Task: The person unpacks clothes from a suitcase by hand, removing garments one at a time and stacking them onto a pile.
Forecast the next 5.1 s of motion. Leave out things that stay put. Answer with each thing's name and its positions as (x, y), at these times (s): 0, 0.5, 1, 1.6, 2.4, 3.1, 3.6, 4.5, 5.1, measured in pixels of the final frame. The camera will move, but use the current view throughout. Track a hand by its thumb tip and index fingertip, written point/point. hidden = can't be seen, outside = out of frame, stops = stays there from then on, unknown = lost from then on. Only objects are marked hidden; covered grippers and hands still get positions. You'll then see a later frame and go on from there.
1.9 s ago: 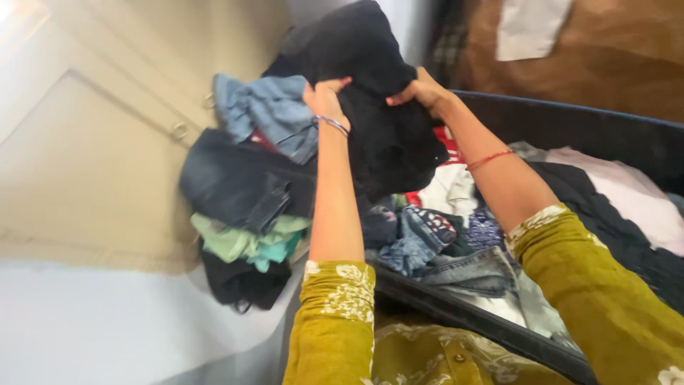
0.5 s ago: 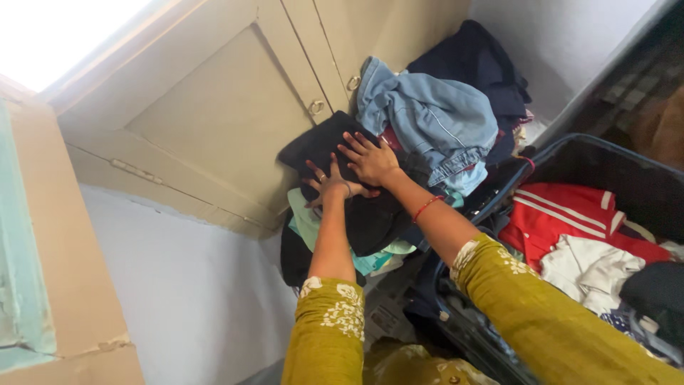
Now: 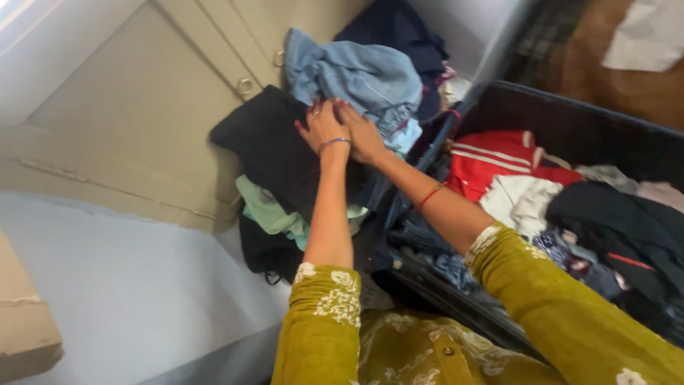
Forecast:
black buttoned shirt: (609, 225) (609, 225) (609, 225) (578, 203) (616, 222) (617, 124) (472, 39) (393, 6) (397, 25)
left hand: (340, 111)/(332, 103) (454, 143)/(450, 118) (510, 174)/(505, 153) (549, 196)/(521, 183) (635, 179)/(628, 174) (610, 109)/(595, 106) (467, 44)/(440, 39) (396, 36)/(382, 3) (400, 55)/(385, 33)
right hand: (340, 143)/(337, 107) (450, 152)/(458, 119) (507, 180)/(519, 150) (582, 231)/(632, 210) (592, 204)/(632, 190) (616, 131)/(611, 126) (485, 53)/(485, 17) (399, 37)/(395, 3) (400, 60)/(402, 37)

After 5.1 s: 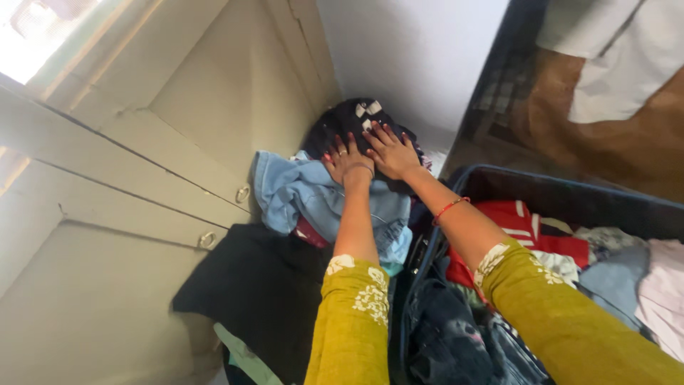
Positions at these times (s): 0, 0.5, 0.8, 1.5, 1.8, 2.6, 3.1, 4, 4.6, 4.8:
black buttoned shirt: (358, 130) (372, 137) stops
pale pink garment: (665, 289) (665, 289) (665, 289) (665, 289) outside outside outside (365, 184) (324, 215) (328, 213)
left hand: (368, 149)/(349, 131) (442, 175)/(447, 149) (500, 216)/(507, 187) (615, 282)/(620, 253) (608, 269)/(599, 242) (640, 256)/(630, 246) (672, 217)/(657, 195) (338, 152)/(304, 171) (329, 195)/(306, 177) (333, 196)/(311, 180)
right hand: (369, 153)/(366, 132) (448, 196)/(451, 162) (502, 227)/(515, 194) (651, 286)/outside (651, 285)/(683, 259) (645, 268)/outside (672, 231)/(683, 222) (364, 148)/(379, 153) (330, 198)/(310, 175) (331, 201)/(315, 176)

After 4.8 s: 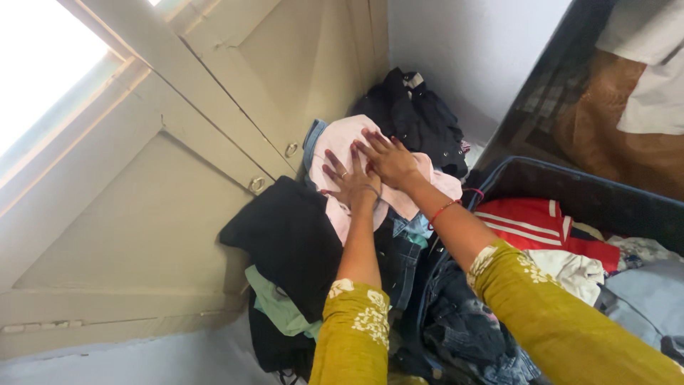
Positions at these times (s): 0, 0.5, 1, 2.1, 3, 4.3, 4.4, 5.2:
pale pink garment: (369, 173) (386, 162) stops
black pinstriped shirt: outside outside outside outside (659, 245) (309, 219) (308, 218) (318, 215)
left hand: (370, 163)/(352, 144) (407, 162)/(394, 143) (566, 231)/(574, 201) (661, 368)/(640, 335) (616, 201)/(606, 175) (327, 218)/(302, 207) (328, 219)/(304, 208) (412, 214)/(398, 189)
right hand: (368, 168)/(356, 141) (407, 181)/(403, 153) (564, 239)/(589, 209) (673, 356)/outside (619, 224)/(640, 203) (323, 220)/(308, 199) (324, 220)/(310, 199) (415, 226)/(406, 197)

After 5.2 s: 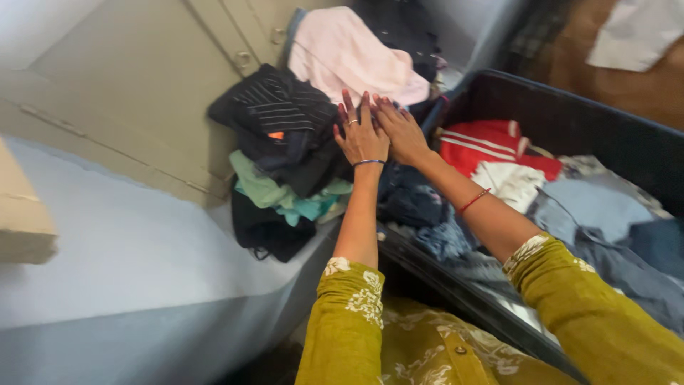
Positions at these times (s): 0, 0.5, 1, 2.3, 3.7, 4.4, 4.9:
light acid-wash jeans: (449, 244) (449, 244) (449, 244) (474, 238) (527, 154) (335, 60) (292, 113)
left hand: (376, 121)/(364, 94) (436, 183)/(421, 155) (448, 211)/(427, 181) (462, 230)/(458, 214) (570, 91)/(531, 67) outside (287, 103)/(263, 84)
right hand: (378, 136)/(372, 106) (437, 185)/(440, 154) (443, 202)/(444, 174) (485, 237)/(478, 219) (528, 139)/(525, 116) outside (287, 82)/(294, 45)

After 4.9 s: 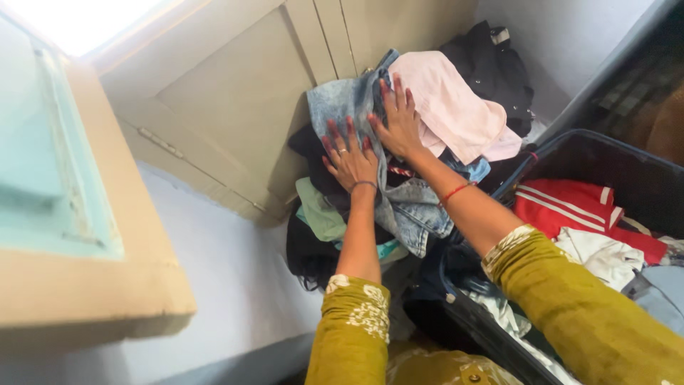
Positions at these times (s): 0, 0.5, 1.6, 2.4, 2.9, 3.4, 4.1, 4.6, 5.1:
dark blue faded jeans: (465, 267) (465, 267) (487, 251) (475, 249) (505, 241) outside (664, 169) (470, 53) (427, 96)
left hand: (368, 139)/(349, 120) (369, 143)/(357, 129) (532, 258)/(506, 224) (513, 270)/(506, 264) (538, 278)/(534, 237) (655, 207)/(642, 173) (630, 125)/(611, 117) (449, 62)/(397, 54) (418, 93)/(405, 65)
right hand: (371, 120)/(384, 88) (370, 142)/(366, 127) (515, 262)/(525, 227) (489, 288)/(489, 268) (549, 259)/(546, 241) outside (677, 111)/(660, 142) outside/(490, 29) (408, 105)/(407, 74)

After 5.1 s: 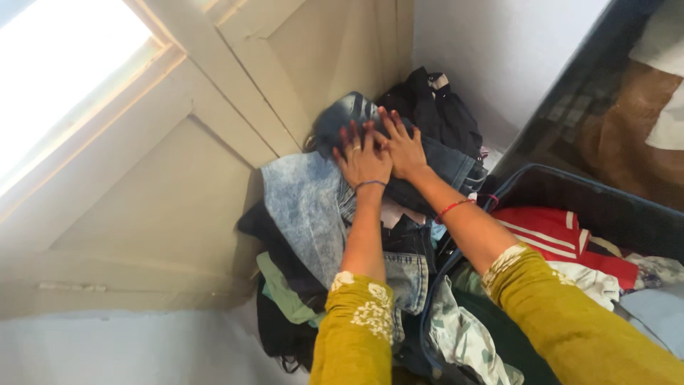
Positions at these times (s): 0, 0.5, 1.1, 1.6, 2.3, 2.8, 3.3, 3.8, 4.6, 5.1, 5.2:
grey-blue buttoned shirt: outside outside outside outside outside outside outside outside (666, 199) (496, 69) (463, 72)
left hand: (381, 144)/(364, 119) (384, 154)/(361, 135) (503, 179)/(492, 153) (595, 281)/(615, 259) (657, 364)/outside (645, 361)/(660, 332) outside/(653, 371) outside (535, 143)/(531, 121) (441, 69)/(438, 48) (422, 76)/(417, 58)
right hand: (374, 153)/(367, 125) (375, 164)/(370, 136) (482, 235)/(485, 208) (606, 286)/(633, 259) outside outside outside outside (608, 175)/(625, 135) (471, 81)/(497, 35) (446, 87)/(470, 43)

